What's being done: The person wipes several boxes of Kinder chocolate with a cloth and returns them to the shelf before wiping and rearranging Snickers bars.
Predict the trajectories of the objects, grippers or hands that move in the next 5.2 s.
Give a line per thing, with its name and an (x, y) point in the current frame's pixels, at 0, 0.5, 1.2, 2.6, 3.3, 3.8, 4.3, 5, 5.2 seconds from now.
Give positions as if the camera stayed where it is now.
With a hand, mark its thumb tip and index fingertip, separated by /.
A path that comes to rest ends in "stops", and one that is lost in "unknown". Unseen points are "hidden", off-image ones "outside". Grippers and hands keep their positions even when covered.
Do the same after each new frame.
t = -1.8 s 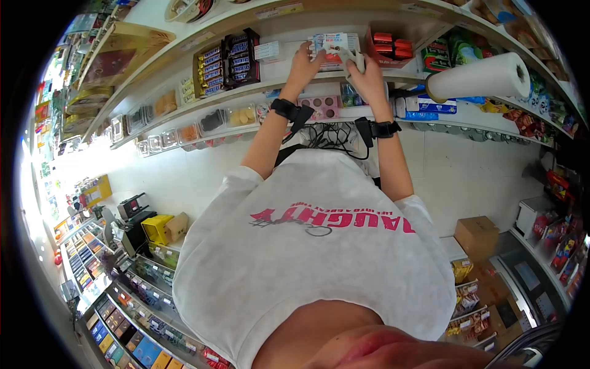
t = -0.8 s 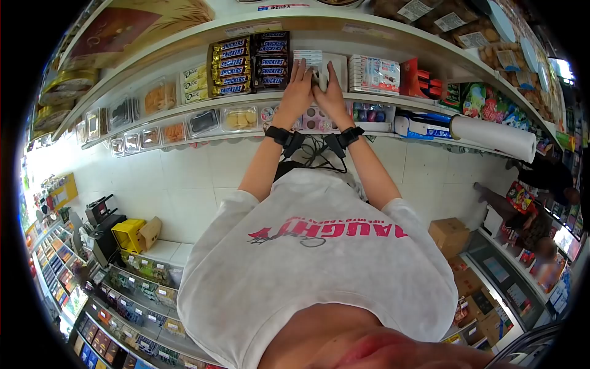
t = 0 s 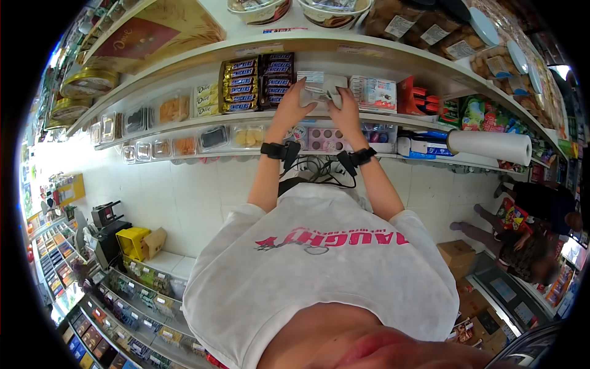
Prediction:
grey cleaning cloth: (333, 96) (405, 90) (418, 98) (416, 72) (411, 73) (406, 92) (383, 110) (398, 105) (423, 95)
Kinder chocolate box: (315, 90) (369, 88) (381, 91) (380, 81) (386, 86) (370, 75) (367, 68) (373, 72) (391, 86)
left hand: (314, 102)/(307, 81) (371, 94)/(363, 86) (385, 109)/(390, 87) (372, 74)/(376, 53) (391, 88)/(386, 57) (376, 70)/(369, 64) (355, 59)/(385, 62) (367, 63)/(398, 70) (410, 86)/(402, 75)
right hand: (328, 99)/(335, 86) (405, 86)/(400, 77) (406, 99)/(410, 79) (403, 70)/(395, 63) (405, 70)/(391, 68) (391, 94)/(388, 80) (378, 117)/(389, 81) (393, 109)/(402, 78) (416, 94)/(416, 77)

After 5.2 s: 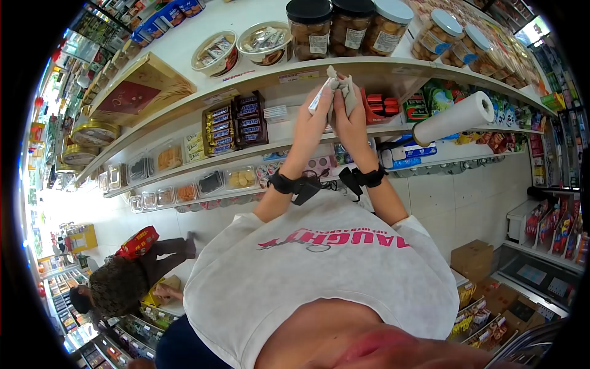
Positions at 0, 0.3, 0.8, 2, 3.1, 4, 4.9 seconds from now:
grey cleaning cloth: (344, 92) (345, 111) (346, 126) (334, 149) (352, 113) (291, 119) (280, 131)
Kinder chocolate box: (320, 96) (325, 98) (326, 106) (298, 135) (333, 107) (338, 114) (338, 114)
left hand: (321, 88)/(325, 83) (323, 86)/(324, 75) (335, 100)/(335, 102) (293, 134)/(293, 125) (334, 111)/(322, 100) (277, 124)/(270, 112) (279, 143)/(272, 125)
right hand: (335, 93)/(335, 80) (336, 109)/(333, 104) (353, 135)/(347, 110) (329, 137)/(328, 138) (344, 119)/(354, 112) (282, 125)/(287, 110) (280, 141)/(281, 120)

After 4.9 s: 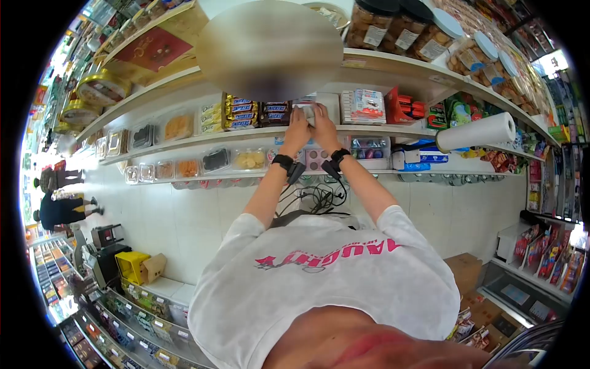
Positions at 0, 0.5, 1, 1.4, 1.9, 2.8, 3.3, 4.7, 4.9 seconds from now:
grey cleaning cloth: (310, 114) (308, 118) (313, 108) (315, 111) (372, 138) (416, 125) (412, 122) (382, 101) (380, 117)
Kinder chocolate box: (302, 109) (303, 111) (301, 108) (306, 116) (340, 114) (393, 121) (403, 93) (346, 107) (342, 106)
left hand: (306, 126)/(301, 107) (300, 123)/(303, 112) (309, 128)/(306, 111) (312, 132)/(310, 109) (334, 106)/(334, 101) (397, 105)/(395, 99) (386, 75)/(399, 82) (344, 97)/(347, 97) (331, 91)/(342, 91)
right hand: (307, 125)/(312, 103) (310, 121)/(314, 110) (309, 115)/(315, 113) (312, 118)/(317, 115) (378, 123)/(369, 121) (406, 134)/(415, 115) (402, 138)/(429, 104) (368, 102)/(368, 89) (366, 113)/(363, 101)

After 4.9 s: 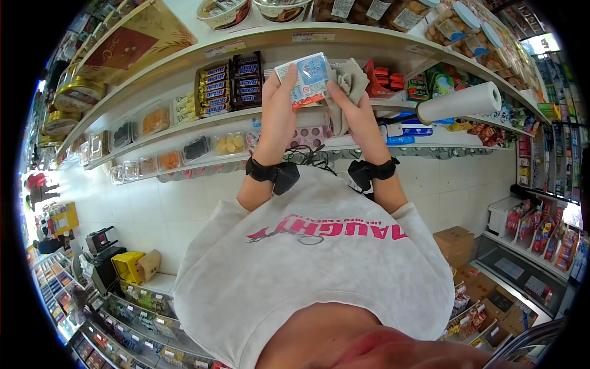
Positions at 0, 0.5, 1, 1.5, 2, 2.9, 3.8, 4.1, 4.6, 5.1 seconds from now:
grey cleaning cloth: (348, 88) (327, 104) (352, 82) (364, 71) (352, 81) (383, 90) (367, 80) (372, 82) (318, 99) (288, 87)
Kinder chocolate box: (306, 80) (313, 73) (314, 79) (333, 83) (317, 79) (344, 100) (337, 70) (338, 75) (346, 81) (346, 81)
left hand: (292, 65)/(304, 64) (303, 65)/(319, 69) (302, 66)/(319, 64) (317, 72)/(325, 66) (310, 70)/(308, 65) (353, 81)/(359, 90) (340, 71)/(331, 63) (337, 77)/(328, 67) (288, 75)/(287, 73) (281, 82)/(277, 74)
right hand: (331, 84)/(330, 73) (339, 109)/(329, 79) (345, 79)/(340, 72) (356, 72)/(361, 64) (336, 78)/(336, 65) (375, 92)/(376, 84) (359, 80)/(364, 77) (365, 82)/(368, 80) (310, 104)/(314, 98) (278, 91)/(290, 74)

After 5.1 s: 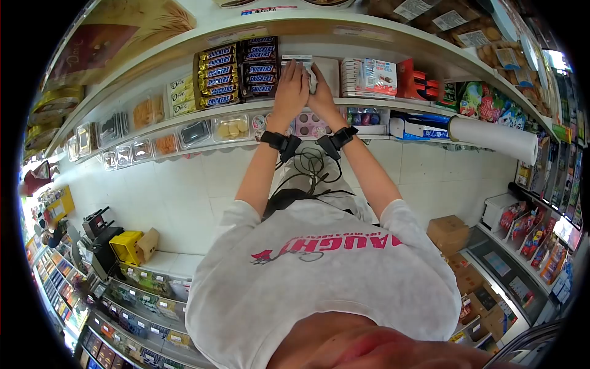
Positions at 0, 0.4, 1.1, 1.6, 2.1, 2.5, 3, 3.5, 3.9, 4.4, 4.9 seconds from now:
grey cleaning cloth: (312, 80) (308, 77) (452, 116) (476, 124) (436, 136) (404, 164) (463, 133) (468, 138) (455, 139) (448, 162) (467, 167)
Kinder chocolate box: (297, 64) (296, 67) (391, 102) (399, 95) (396, 103) (405, 86) (420, 103) (416, 123) (408, 116) (405, 99) (425, 117)
left hand: (306, 76)/(301, 65) (297, 82)/(294, 69) (412, 117)/(410, 106) (421, 111)/(420, 102) (422, 141)/(419, 123) (396, 78)/(424, 90) (442, 114)/(423, 74) (450, 123)/(456, 120) (439, 119)/(445, 114) (419, 107)/(429, 97) (448, 145)/(447, 116)
right hand: (299, 85)/(315, 64) (309, 83)/(315, 71) (449, 120)/(448, 96) (466, 128)/(468, 116) (429, 140)/(448, 117) (399, 167)/(408, 145) (450, 134)/(453, 116) (455, 139)/(487, 119) (445, 145)/(465, 119) (472, 161)/(454, 130) (457, 167)/(463, 142)

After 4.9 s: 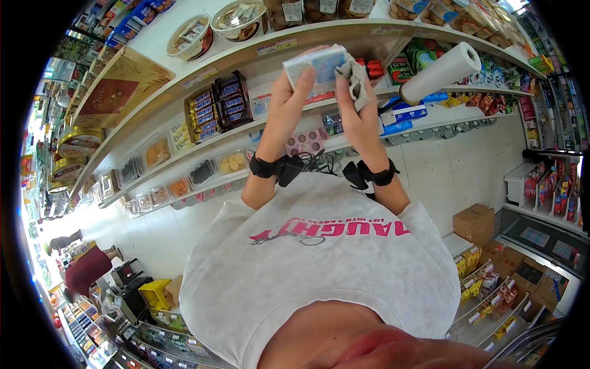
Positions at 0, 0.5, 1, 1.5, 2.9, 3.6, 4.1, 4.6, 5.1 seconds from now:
grey cleaning cloth: (355, 82) (374, 68) (357, 80) (358, 78) (368, 101) (371, 96) (369, 98) (332, 78) (347, 73)
Kinder chocolate box: (316, 73) (328, 79) (321, 75) (332, 78) (333, 94) (343, 90) (342, 96) (316, 68) (318, 75)
left hand: (310, 71)/(315, 58) (328, 83)/(324, 67) (313, 67)/(310, 59) (312, 65)/(322, 53) (342, 89)/(340, 76) (341, 91)/(336, 81) (336, 95)/(331, 90) (313, 74)/(302, 68) (303, 76)/(295, 73)
right hand: (338, 84)/(339, 66) (363, 69)/(369, 54) (335, 86)/(337, 73) (346, 88)/(346, 70) (356, 91)/(365, 74) (362, 83)/(358, 80) (358, 95)/(361, 90) (327, 83)/(335, 66) (340, 79)/(348, 65)

